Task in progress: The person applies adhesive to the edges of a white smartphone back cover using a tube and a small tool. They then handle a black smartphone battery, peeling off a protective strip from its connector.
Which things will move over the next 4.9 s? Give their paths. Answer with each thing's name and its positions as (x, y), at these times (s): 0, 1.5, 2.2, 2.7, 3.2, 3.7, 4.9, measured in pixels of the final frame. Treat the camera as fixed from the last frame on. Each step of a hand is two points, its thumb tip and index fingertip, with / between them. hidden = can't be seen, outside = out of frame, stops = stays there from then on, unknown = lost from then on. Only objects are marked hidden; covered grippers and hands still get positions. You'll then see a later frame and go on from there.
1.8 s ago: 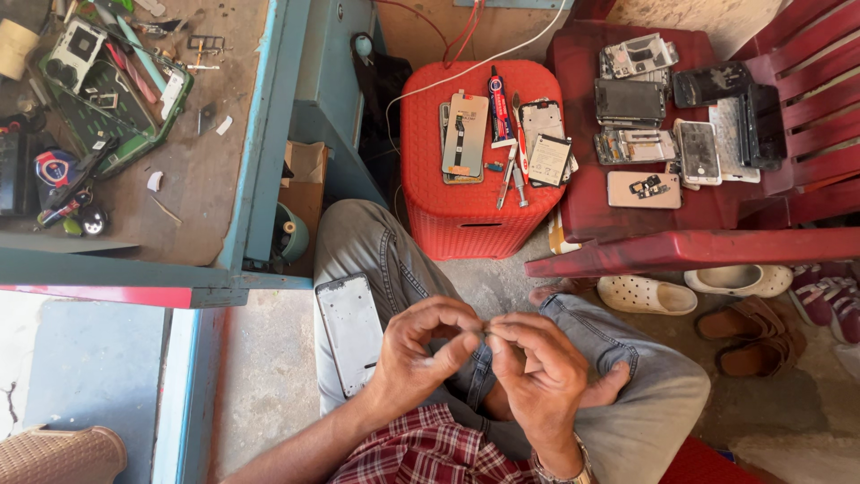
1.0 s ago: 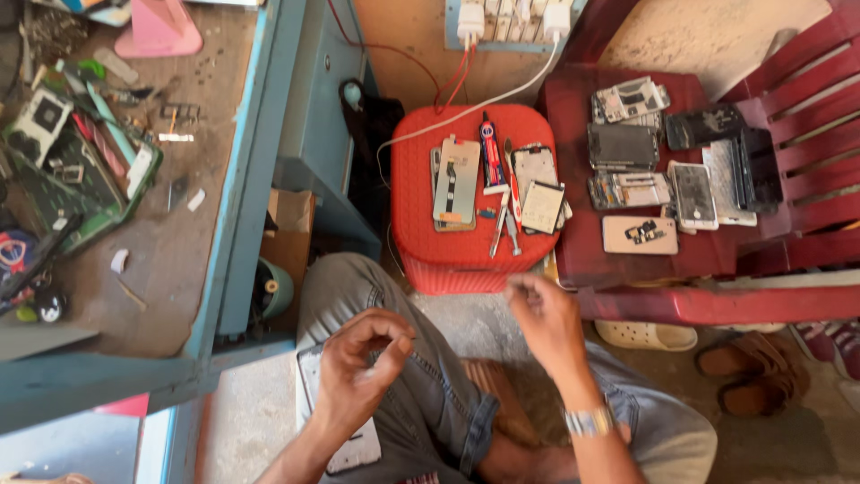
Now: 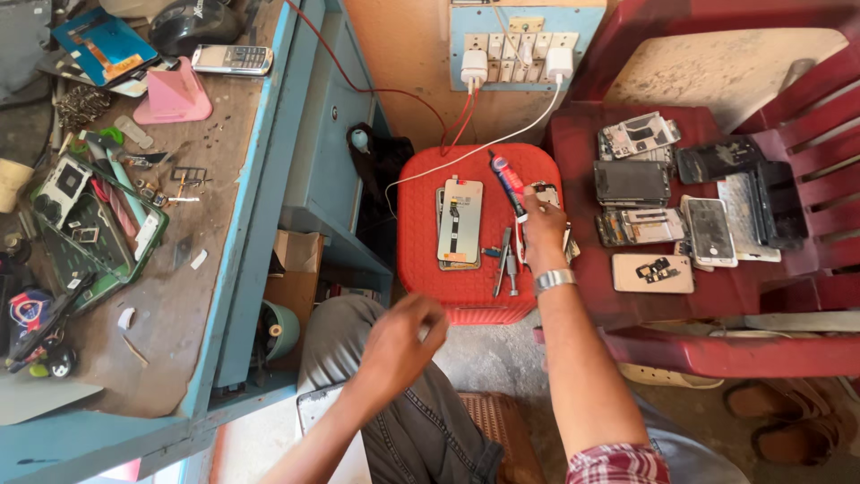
red and blue glue tube: (512, 186) (507, 454) (558, 447) (505, 449) outside outside outside
white phone cover with black rim: (328, 428) (328, 428) (328, 428) (364, 460) outside outside outside
black glue tube cap: (492, 155) (423, 448) hidden hidden (365, 470) (368, 478) (369, 482)
left hand: (440, 324)/(436, 320) (436, 449)/(447, 433) (333, 438)/(343, 424) (345, 409)/(349, 413) (400, 453)/(408, 471) (405, 456)/(417, 474) (405, 459)/(419, 475)
right hand: (527, 185)/(522, 202) (577, 465)/(542, 434) (591, 430)/(559, 415) (529, 432)/(508, 414) (511, 479)/(519, 437) outside/(488, 454) outside/(487, 462)

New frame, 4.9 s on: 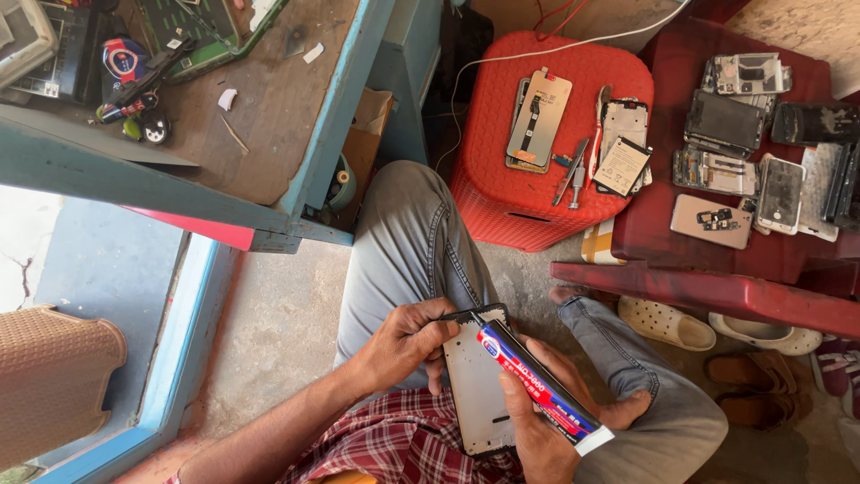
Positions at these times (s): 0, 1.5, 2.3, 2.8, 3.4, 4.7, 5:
red and blue glue tube: (539, 382) (537, 384) (533, 385) (545, 388) (617, 333) (573, 353) (571, 353)
white phone cover with black rim: (481, 382) (478, 382) (477, 383) (479, 382) (404, 336) (389, 318) (389, 318)
black glue tube cap: (456, 316) (454, 316) (451, 316) (457, 314) (405, 276) (522, 313) (524, 321)
left hand: (452, 323)/(458, 342) (449, 323)/(456, 342) (450, 324)/(457, 343) (450, 321)/(455, 342) (399, 286)/(383, 303) (513, 316)/(531, 305) (516, 320)/(532, 313)
right hand: (502, 376)/(537, 346) (500, 375)/(534, 344) (496, 378)/(529, 345) (508, 377)/(542, 347) (650, 345)/(607, 318) (606, 361)/(569, 348) (601, 363)/(567, 341)

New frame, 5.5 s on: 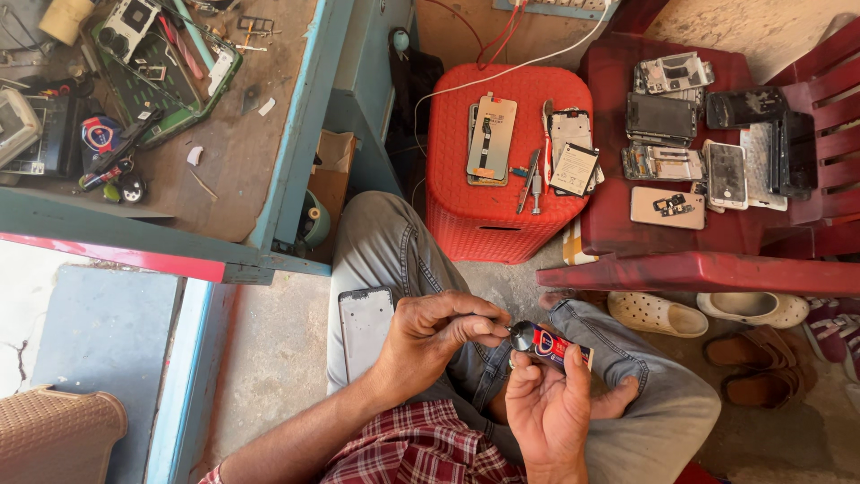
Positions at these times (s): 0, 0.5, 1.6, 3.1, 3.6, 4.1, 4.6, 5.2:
red and blue glue tube: (551, 347) (556, 351) (553, 352) (553, 351) (558, 354) (561, 356) (567, 362) (554, 345)
left hand: (485, 321)/(498, 314) (484, 323)/(496, 315) (476, 319)/(488, 309) (477, 320)/(489, 312) (476, 324)/(482, 310) (470, 319)/(476, 310) (468, 325)/(478, 313) (507, 378)/(514, 300)
right hand: (578, 348)/(545, 336) (578, 350)/(549, 335) (576, 351)/(547, 339) (575, 351)/(547, 336) (573, 353)/(544, 335) (567, 354)/(544, 335) (562, 361)/(555, 337) (551, 347)/(540, 334)

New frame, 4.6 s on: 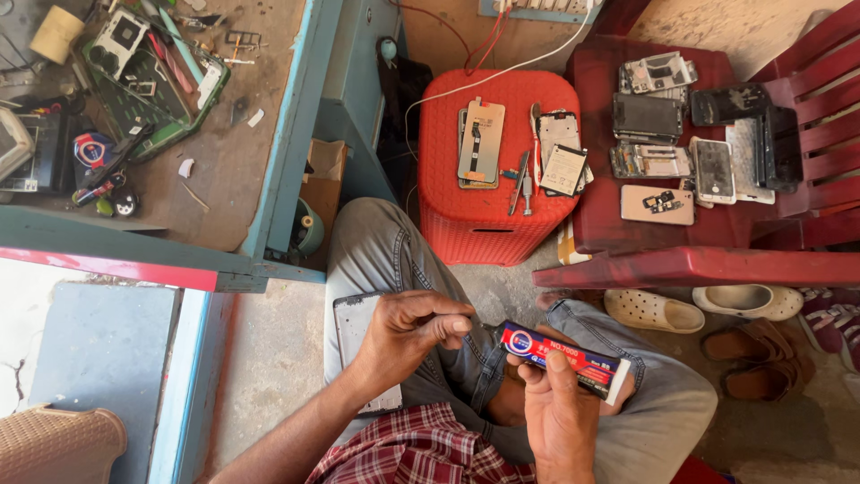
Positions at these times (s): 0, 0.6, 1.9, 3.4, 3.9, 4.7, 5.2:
red and blue glue tube: (562, 358) (550, 341) (528, 128) (522, 143) stops
black glue tube cap: (481, 327) (478, 332) (528, 94) (522, 106) stops
left hand: (462, 324)/(472, 312) (501, 375)/(506, 298) (375, 304)/(379, 284) (463, 351)/(476, 352) (470, 368)/(481, 363) stops
right hand: (558, 358)/(550, 334) (547, 345)/(537, 332) (527, 164)/(543, 163) (492, 364)/(499, 342) (491, 370)/(499, 356) stops

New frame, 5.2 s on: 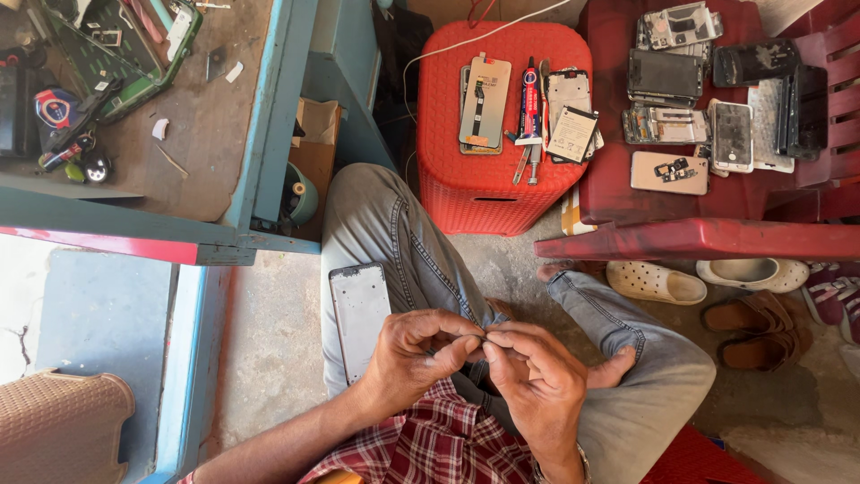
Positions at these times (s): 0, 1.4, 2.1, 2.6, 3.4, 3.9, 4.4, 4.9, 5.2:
white phone cover with black rim: (361, 323) (361, 323) (361, 323) (366, 324) (475, 378) (476, 387) (475, 388) stops
tiny dark phone part: (484, 336) (481, 334) (481, 335) (479, 329) (490, 304) (484, 312) (484, 313) (485, 320) hidden
left hand: (469, 343)/(477, 337) (467, 344)/(475, 336) (469, 346)/(474, 333) (338, 290)/(315, 264) (461, 329)/(465, 308) (467, 343)/(469, 317) (468, 345)/(471, 319) (471, 329)/(476, 321) (475, 327)/(487, 321)
right hand: (488, 348)/(495, 330) (488, 346)/(491, 329) (486, 346)/(491, 330) (490, 341)/(492, 326) (499, 315)/(505, 299) (495, 321)/(499, 305) (496, 324)/(497, 309) (498, 329)/(501, 315) (498, 331)/(501, 318)

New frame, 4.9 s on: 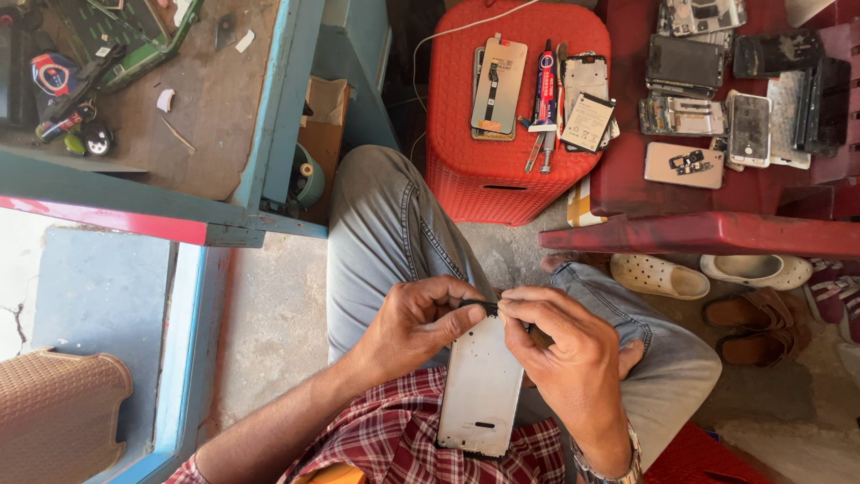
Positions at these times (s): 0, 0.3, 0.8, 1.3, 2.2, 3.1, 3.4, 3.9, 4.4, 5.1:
left hand: (479, 314)/(484, 307) (484, 312)/(495, 307) (485, 311)/(494, 307) (486, 313)/(494, 311) (485, 311)/(490, 310) (485, 309)/(492, 309) (483, 305)/(491, 307) (461, 309)/(486, 304) (480, 313)/(487, 308) (479, 313)/(489, 308)

